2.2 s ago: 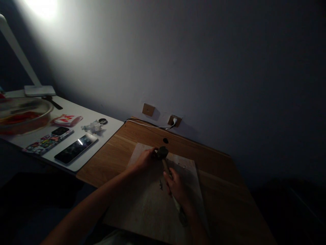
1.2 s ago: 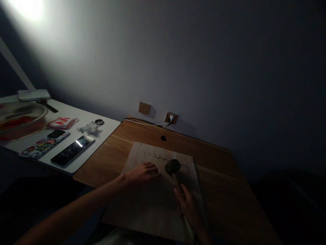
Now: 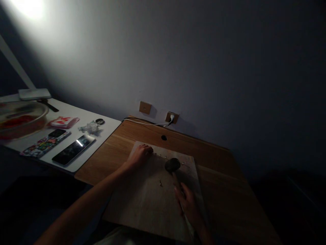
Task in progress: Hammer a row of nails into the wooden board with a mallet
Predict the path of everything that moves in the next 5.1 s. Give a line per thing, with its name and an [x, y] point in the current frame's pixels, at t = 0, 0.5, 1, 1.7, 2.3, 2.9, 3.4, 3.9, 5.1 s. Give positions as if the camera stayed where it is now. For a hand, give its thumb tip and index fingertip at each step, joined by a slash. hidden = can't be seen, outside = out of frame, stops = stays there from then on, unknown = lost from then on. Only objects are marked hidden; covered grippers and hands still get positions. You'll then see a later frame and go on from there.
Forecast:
rubber mallet with pale handle: [179, 188] [159, 168] [165, 172] [177, 186] [177, 186] [156, 165] [155, 167] [177, 194] [249, 216]
square wooden board: [156, 189] [156, 189] [156, 189] [156, 189] [156, 189] [156, 189] [156, 189] [156, 189] [176, 190]
small metal nail: [152, 152] [152, 152] [152, 152] [211, 169] stops
small metal nail: [161, 183] [161, 183] [161, 183] [153, 159] [147, 151] [147, 151] [147, 151] [209, 169] [209, 169]
left hand: [150, 153]/[152, 154] [148, 153]/[153, 146] [148, 153]/[152, 146] [151, 162]/[154, 164] [144, 152]/[147, 153] [145, 153]/[148, 146] [144, 153]/[148, 146] [144, 153]/[147, 146] [150, 174]/[152, 166]
right hand: [175, 186]/[173, 186] [157, 166]/[158, 169] [165, 170]/[164, 172] [173, 185]/[172, 184] [174, 186]/[173, 185] [152, 164]/[152, 166] [151, 165]/[152, 169] [175, 187]/[169, 190] [194, 208]/[192, 195]

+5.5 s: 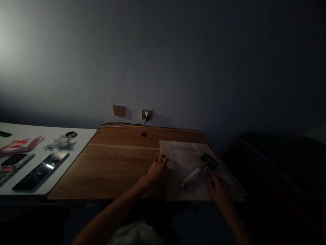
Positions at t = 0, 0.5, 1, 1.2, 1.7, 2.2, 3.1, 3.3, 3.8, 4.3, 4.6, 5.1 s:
square wooden board: [194, 169] [197, 169] [197, 169] [197, 169] [197, 169] [198, 170] [170, 170] [151, 170] [136, 173] stops
small metal nail: [173, 147] [173, 147] [173, 147] [173, 147] [173, 147] [173, 147] [173, 147] [173, 147] [173, 147] [123, 146] [122, 138] hidden
left hand: [168, 171]/[169, 161] [154, 176]/[159, 163] [129, 158]/[152, 151] [129, 156]/[154, 152] [161, 197]/[173, 170] [179, 207]/[181, 188] [142, 194]/[149, 180] [120, 190]/[127, 179] [108, 173]/[113, 168] [122, 148]/[127, 147] [125, 140]/[126, 141] [128, 148]/[127, 148]
right hand: [207, 179]/[206, 173] [196, 178]/[201, 169] [181, 187]/[185, 160] [179, 182]/[182, 164] [198, 178]/[185, 165] [208, 178]/[208, 173] [205, 183]/[205, 177] [189, 185]/[187, 177] [162, 169]/[161, 157] [163, 167]/[162, 157] [159, 148]/[160, 149] [161, 137]/[161, 142]

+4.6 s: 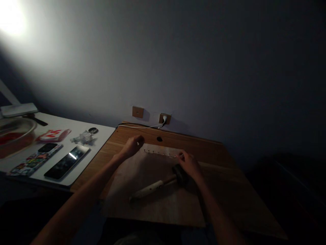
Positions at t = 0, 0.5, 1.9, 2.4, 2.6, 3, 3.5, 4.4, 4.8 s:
bunch of small metal nails: hidden hidden hidden hidden hidden hidden [156, 154] [151, 156] [157, 163]
left hand: [143, 144]/[143, 144] [144, 151]/[143, 150] [148, 153]/[148, 154] [145, 141]/[144, 147] [147, 145]/[146, 150] [153, 154]/[151, 156] [152, 147]/[155, 149] [156, 151]/[152, 157] [158, 168]/[160, 165]
right hand: [176, 157]/[177, 157] [180, 146]/[179, 150] [165, 145]/[165, 149] [156, 152]/[161, 153] [157, 149]/[161, 150] [168, 144]/[171, 152] [154, 136]/[156, 148] [170, 154]/[169, 158] [178, 176]/[175, 173]

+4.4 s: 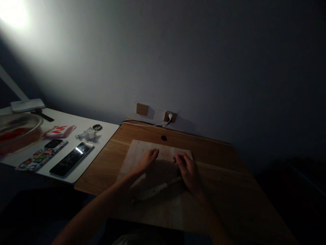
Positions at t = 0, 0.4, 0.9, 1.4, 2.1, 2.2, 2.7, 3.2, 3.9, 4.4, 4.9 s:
rubber mallet with pale handle: [164, 186] [164, 186] [164, 186] [164, 186] [164, 186] [164, 186] [164, 186] [176, 199] [188, 195] [196, 193] [196, 193]
square wooden board: [158, 182] [158, 182] [157, 182] [134, 169] [133, 169] [144, 173] [161, 183] stops
bunch of small metal nails: [155, 156] [161, 164] [162, 170] stops
left hand: [160, 151]/[157, 158] [162, 169]/[165, 165] [117, 188]/[122, 181] [99, 170]/[99, 166] [106, 170]/[103, 163] [114, 176]/[113, 168] [153, 174]/[156, 160] [161, 171]/[162, 169] [162, 172]/[164, 174] [162, 170]/[165, 172] [157, 167]/[158, 170]
right hand: [177, 156]/[175, 160] [183, 180]/[181, 176] [194, 193]/[197, 186] [166, 184]/[168, 175] [165, 186]/[166, 178] [178, 188]/[178, 181] [182, 202]/[180, 190] [166, 199]/[167, 197] unknown

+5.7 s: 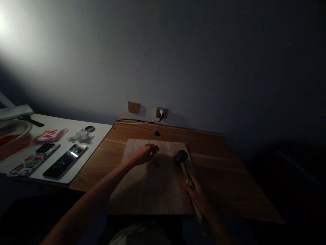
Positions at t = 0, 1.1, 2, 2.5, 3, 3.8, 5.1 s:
rubber mallet with pale handle: [188, 181] [191, 180] [192, 175] [192, 174] [188, 166] [189, 172] [189, 172]
left hand: [151, 155]/[158, 153] [173, 149]/[176, 149] [174, 150]/[178, 145] [174, 151]/[178, 145] [175, 151]/[178, 145] [156, 162]/[156, 160] [167, 148]/[170, 149]
right hand: [183, 181]/[185, 175] [188, 178]/[186, 178] [187, 174]/[189, 171] [187, 171]/[188, 171] [184, 163]/[184, 162] [184, 167]/[184, 168] [185, 167]/[184, 167]

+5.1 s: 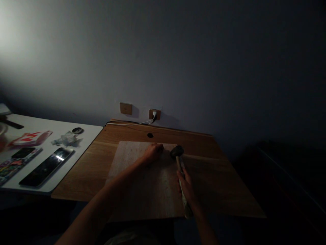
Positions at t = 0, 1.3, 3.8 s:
rubber mallet with pale handle: [181, 174] [187, 171] hidden
right hand: [176, 170]/[176, 169] [184, 166]/[184, 171] unknown

